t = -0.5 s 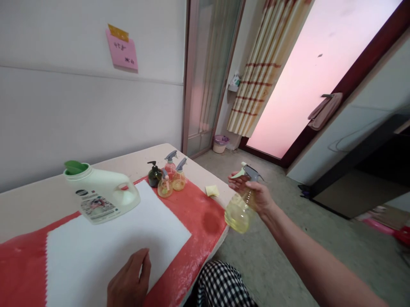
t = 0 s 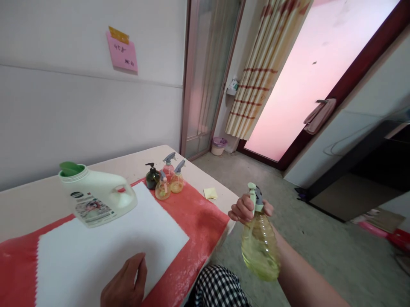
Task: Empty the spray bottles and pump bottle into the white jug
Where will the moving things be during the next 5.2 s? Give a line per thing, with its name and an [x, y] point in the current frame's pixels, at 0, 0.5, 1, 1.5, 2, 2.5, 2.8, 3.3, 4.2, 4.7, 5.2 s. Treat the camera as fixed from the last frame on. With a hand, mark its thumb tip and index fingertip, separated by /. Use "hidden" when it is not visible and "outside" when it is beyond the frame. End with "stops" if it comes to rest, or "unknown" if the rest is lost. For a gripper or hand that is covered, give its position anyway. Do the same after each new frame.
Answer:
ribbed yellow spray bottle: [260, 248] [238, 238] [189, 190] stops
grey spray head with green trigger: [256, 196] [235, 188] [197, 175] [194, 171] stops
smooth yellow spray bottle: [163, 190] [163, 190] [163, 190] [163, 190] [163, 190] [163, 190] [163, 190] [163, 190] [142, 238] [145, 242] [235, 223]
grey spray head with peach trigger: [163, 176] [163, 176] [163, 176] [163, 176] [163, 176] [163, 176] [163, 176] [163, 176] [152, 205] [171, 202] [249, 198]
left hand: [141, 264]/[143, 255] [142, 263]/[144, 256] [138, 263]/[142, 256] [135, 263]/[140, 257] [116, 261]/[106, 241] [117, 255]/[78, 248] [120, 254]/[84, 245] [118, 257]/[117, 245] [121, 248]/[144, 239] [149, 253]/[126, 236] [153, 255]/[151, 245]
right hand: [272, 214]/[251, 211] [236, 201]/[220, 197] [186, 178]/[193, 168] [181, 202]/[185, 193] [149, 218]/[153, 196] [155, 227]/[154, 195] [155, 226]/[152, 196] [166, 194]/[168, 187] [158, 202]/[156, 210] [151, 215]/[159, 193] [236, 203]/[240, 203]

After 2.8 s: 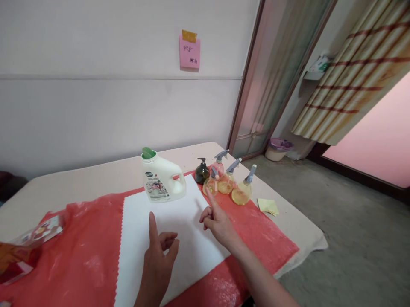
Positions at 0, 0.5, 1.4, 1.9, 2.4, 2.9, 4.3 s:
smooth yellow spray bottle: [210, 187] [210, 187] [190, 227] [194, 233] [315, 260] [313, 263] [211, 192]
grey spray head with peach trigger: [214, 173] [214, 173] [207, 199] [229, 203] [361, 236] [356, 236] [216, 174]
left hand: [176, 235]/[151, 215] [173, 237]/[171, 225] [177, 230]/[194, 230] [202, 248]/[179, 220] [204, 251]/[199, 239] [202, 252]/[198, 240] [189, 246]/[189, 236]
right hand: [206, 222]/[205, 190] [217, 191]/[220, 185] [215, 199]/[211, 206] [208, 211]/[214, 190] [327, 235]/[336, 238] [322, 236]/[327, 230] [212, 191]/[222, 180]

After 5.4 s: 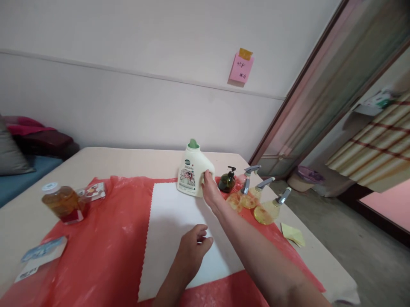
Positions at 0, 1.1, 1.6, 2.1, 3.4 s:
smooth yellow spray bottle: [238, 200] [238, 200] [237, 201] hidden [229, 236]
grey spray head with peach trigger: [246, 186] [246, 186] [247, 186] hidden [257, 196]
white jug with green spout: [194, 171] [199, 199] stops
left hand: [210, 238]/[209, 229] [192, 212]/[178, 196] [189, 212]/[172, 197] [189, 216]/[178, 200] [234, 257]/[209, 222]
right hand: [208, 170]/[200, 167] [206, 215]/[207, 201] [238, 198]/[245, 193] unknown

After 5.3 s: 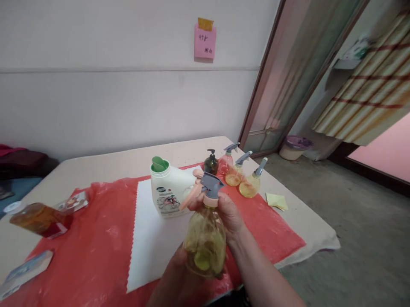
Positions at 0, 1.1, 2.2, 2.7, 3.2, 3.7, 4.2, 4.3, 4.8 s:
smooth yellow spray bottle: [205, 242] [166, 253] [177, 216] [178, 185] [178, 156] [166, 146] [155, 147] [155, 147] [199, 174]
grey spray head with peach trigger: [210, 186] [112, 216] [12, 260] [58, 230] [64, 229] [54, 235] [53, 235] [54, 235] [63, 234]
left hand: [185, 244]/[213, 245] [118, 224]/[144, 207] [19, 243]/[62, 232] [74, 217]/[94, 219] [75, 216]/[96, 219] [60, 223]/[87, 222] [56, 225]/[86, 222] [58, 224]/[86, 222] [73, 221]/[93, 219]
right hand: [219, 198]/[196, 200] [182, 226]/[157, 241] [191, 213]/[182, 200] unknown

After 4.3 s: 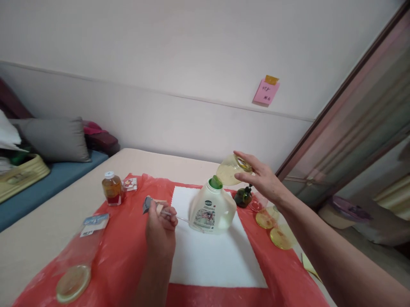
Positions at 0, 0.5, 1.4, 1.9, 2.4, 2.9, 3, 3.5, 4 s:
smooth yellow spray bottle: [231, 170] [255, 203] [240, 231] [235, 233] [235, 233] [235, 233] [234, 234] [221, 246] [215, 249]
grey spray head with peach trigger: [149, 205] [152, 206] [172, 208] [196, 211] [190, 212] [199, 212] [201, 212] [195, 212] [195, 209]
left hand: [155, 198]/[164, 204] [158, 200]/[167, 204] [174, 203]/[185, 207] [200, 209]/[211, 214] [198, 209]/[203, 210] [209, 213]/[214, 213] [213, 216]/[215, 215] [205, 216]/[208, 221] [203, 215]/[205, 219]
right hand: [235, 172]/[233, 152] [269, 203]/[262, 192] [252, 235]/[245, 221] [246, 247]/[244, 225] [243, 248]/[244, 227] [241, 251]/[244, 228] [240, 253]/[243, 229] [235, 239]/[217, 242] [227, 245]/[208, 243]

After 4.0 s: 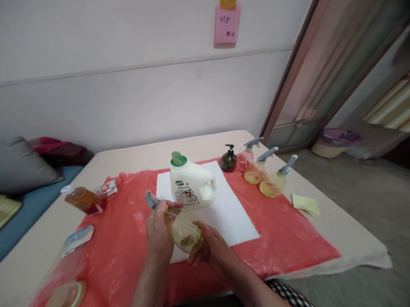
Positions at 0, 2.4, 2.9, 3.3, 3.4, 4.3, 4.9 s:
ribbed yellow spray bottle: [273, 185] [273, 185] [273, 185] [256, 197] [254, 198] [194, 241] [186, 232]
grey spray head with green trigger: [288, 165] [288, 165] [288, 165] [257, 175] [254, 176] [146, 208] [144, 202]
smooth yellow spray bottle: [184, 232] [142, 169] stops
grey spray head with peach trigger: [152, 200] [125, 182] stops
left hand: [166, 202]/[171, 205] [151, 177]/[146, 177] [156, 186]/[144, 189] [195, 206]/[185, 200] [197, 207]/[187, 201] [172, 207]/[181, 211] [164, 203]/[166, 205]
right hand: [199, 222]/[186, 224] [216, 197]/[213, 201] [274, 180]/[279, 179] unknown

